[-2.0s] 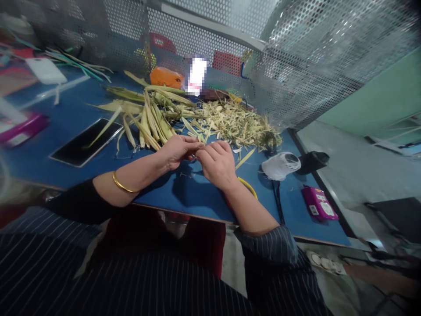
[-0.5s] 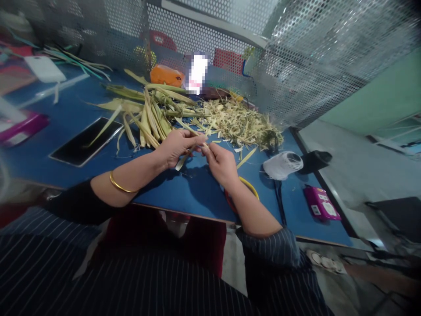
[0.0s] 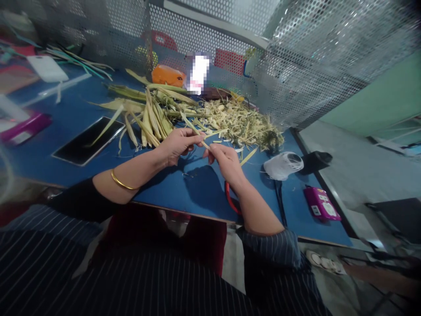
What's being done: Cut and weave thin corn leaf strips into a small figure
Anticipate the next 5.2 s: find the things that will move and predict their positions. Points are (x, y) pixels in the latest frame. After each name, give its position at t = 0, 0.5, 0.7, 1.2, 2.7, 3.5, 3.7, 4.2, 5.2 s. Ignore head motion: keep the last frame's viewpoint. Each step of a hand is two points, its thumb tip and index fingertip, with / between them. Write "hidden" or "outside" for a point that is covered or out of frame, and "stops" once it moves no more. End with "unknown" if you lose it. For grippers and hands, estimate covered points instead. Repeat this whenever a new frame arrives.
woven corn leaf strip figure: (203, 143) (207, 154) (206, 154) (206, 163) (212, 157) (203, 142) stops
left hand: (207, 139)/(205, 140) (213, 155)/(206, 159) (212, 157)/(207, 160) (214, 161)/(205, 172) (217, 158)/(209, 167) (214, 142)/(208, 145) (207, 141)/(203, 137) (206, 146)/(207, 141) (207, 129)/(205, 147)
right hand: (210, 143)/(208, 159) (219, 137)/(219, 146) (220, 136)/(219, 146) (206, 147)/(208, 157) (220, 135)/(218, 147) (205, 149)/(206, 160) (205, 151)/(212, 162) (212, 143)/(212, 141) (217, 137)/(212, 149)

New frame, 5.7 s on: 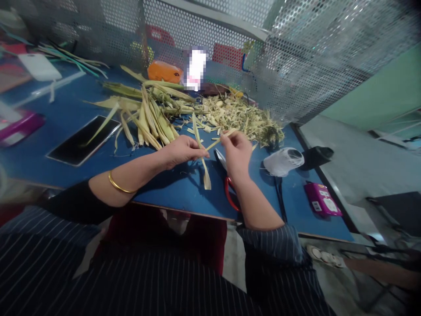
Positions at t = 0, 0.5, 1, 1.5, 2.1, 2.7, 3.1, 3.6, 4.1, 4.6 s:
woven corn leaf strip figure: (203, 153) (208, 155) (208, 160) (206, 150) (203, 139) (204, 138) (203, 139) (210, 141) (209, 147) (208, 146)
left hand: (211, 155)/(206, 159) (212, 157)/(200, 165) (210, 163)/(200, 170) (214, 150)/(205, 159) (207, 133)/(204, 140) (209, 137)/(204, 142) (208, 137)/(207, 143) (210, 150)/(212, 147) (215, 148)/(213, 151) (213, 148)/(208, 155)
right hand: (223, 133)/(222, 136) (209, 142)/(213, 150) (210, 143)/(215, 152) (212, 136)/(210, 144) (204, 144)/(201, 145) (208, 144)/(203, 152) (216, 136)/(212, 134) (220, 133)/(217, 138) (216, 135)/(212, 141) (217, 134)/(213, 142)

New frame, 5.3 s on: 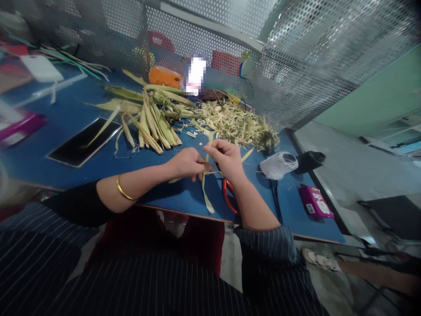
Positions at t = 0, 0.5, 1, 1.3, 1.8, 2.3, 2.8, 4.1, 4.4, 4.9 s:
woven corn leaf strip figure: (206, 169) (200, 149) (195, 151) (197, 151) (205, 147) (200, 146) (206, 153) (199, 145) (200, 146) (204, 146)
left hand: (214, 167)/(204, 177) (202, 149)/(198, 149) (209, 147)/(203, 149) (210, 150)/(207, 149) (207, 148)/(205, 145) (200, 142)/(198, 137) (208, 159)/(208, 160) (205, 143)/(199, 145) (204, 145)/(199, 144) (207, 148)/(204, 146)
right hand: (207, 146)/(210, 155) (204, 153)/(201, 156) (198, 158)/(193, 154) (202, 151)/(201, 155) (207, 145)/(212, 151) (207, 153)/(198, 150) (210, 144)/(212, 151) (206, 148)/(206, 149) (201, 154)/(203, 160) (212, 141)/(210, 145)

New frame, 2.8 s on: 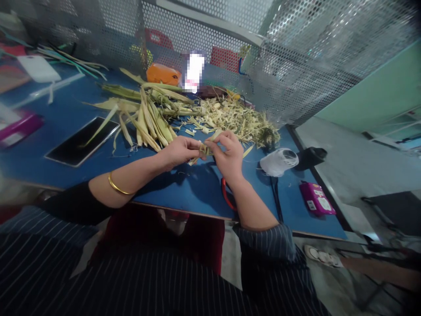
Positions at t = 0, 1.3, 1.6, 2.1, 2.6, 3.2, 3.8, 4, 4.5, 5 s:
woven corn leaf strip figure: (204, 150) (197, 143) (198, 144) (201, 144) (201, 143) (201, 145) (204, 146) (205, 148) (208, 165) (208, 164)
left hand: (205, 157)/(206, 157) (202, 141)/(196, 142) (202, 142)/(196, 142) (205, 145)/(202, 143) (202, 148)/(197, 142) (201, 150)/(198, 145) (200, 150)/(199, 149) (201, 152)/(200, 150) (204, 171)/(201, 174) (214, 171)/(208, 177)
right hand: (208, 142)/(210, 149) (204, 146)/(204, 147) (198, 152)/(201, 158) (210, 139)/(208, 142) (205, 148)/(207, 154) (205, 150)/(208, 158) (205, 145)/(207, 153) (205, 143)/(208, 147) (211, 142)/(213, 150) (211, 141)/(213, 150)

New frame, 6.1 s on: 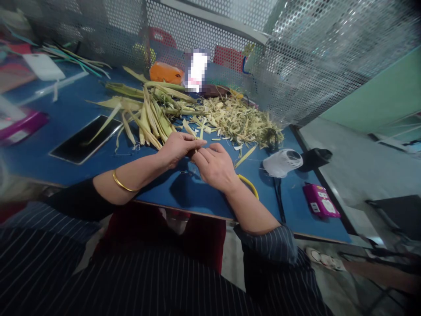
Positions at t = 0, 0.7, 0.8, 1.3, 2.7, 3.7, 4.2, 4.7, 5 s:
woven corn leaf strip figure: (198, 142) (197, 138) (197, 138) (202, 140) (204, 158) (207, 156) (204, 150) (202, 138) (202, 142)
left hand: (209, 144)/(197, 150) (207, 138)/(203, 139) (206, 138)/(203, 139) (208, 143)/(206, 140) (212, 157)/(211, 165) (214, 148)/(213, 164) (210, 154)/(200, 164) (207, 136)/(206, 146) (209, 141)/(206, 145)
right hand: (196, 158)/(194, 162) (196, 160)/(195, 165) (196, 162)/(191, 165) (204, 147)/(208, 158) (216, 136)/(218, 146) (220, 133)/(214, 144) (203, 139)/(207, 146) (207, 150)/(200, 144) (194, 162)/(192, 163)

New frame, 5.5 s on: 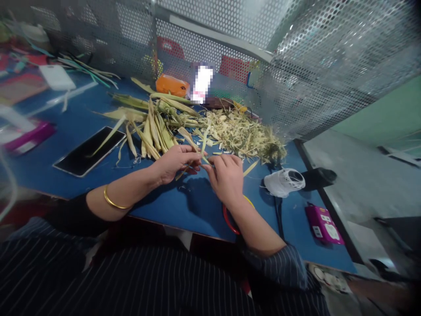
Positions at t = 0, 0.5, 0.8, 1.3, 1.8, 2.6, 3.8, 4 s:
woven corn leaf strip figure: (202, 156) (201, 158) (202, 158) (200, 157) (204, 170) (206, 171) (207, 173) (203, 157)
left hand: (208, 158)/(204, 159) (207, 158)/(202, 160) (205, 149)/(203, 161) (205, 152)/(199, 165) (208, 170)/(204, 175) (209, 171)/(205, 179) (213, 174)/(209, 177) (209, 156)/(207, 159)
right hand: (205, 165)/(208, 163) (209, 167)/(214, 181) (212, 168)/(216, 181) (211, 162)/(210, 175) (219, 159)/(223, 174) (218, 159)/(214, 162) (216, 159)/(216, 166) (227, 158)/(223, 160)

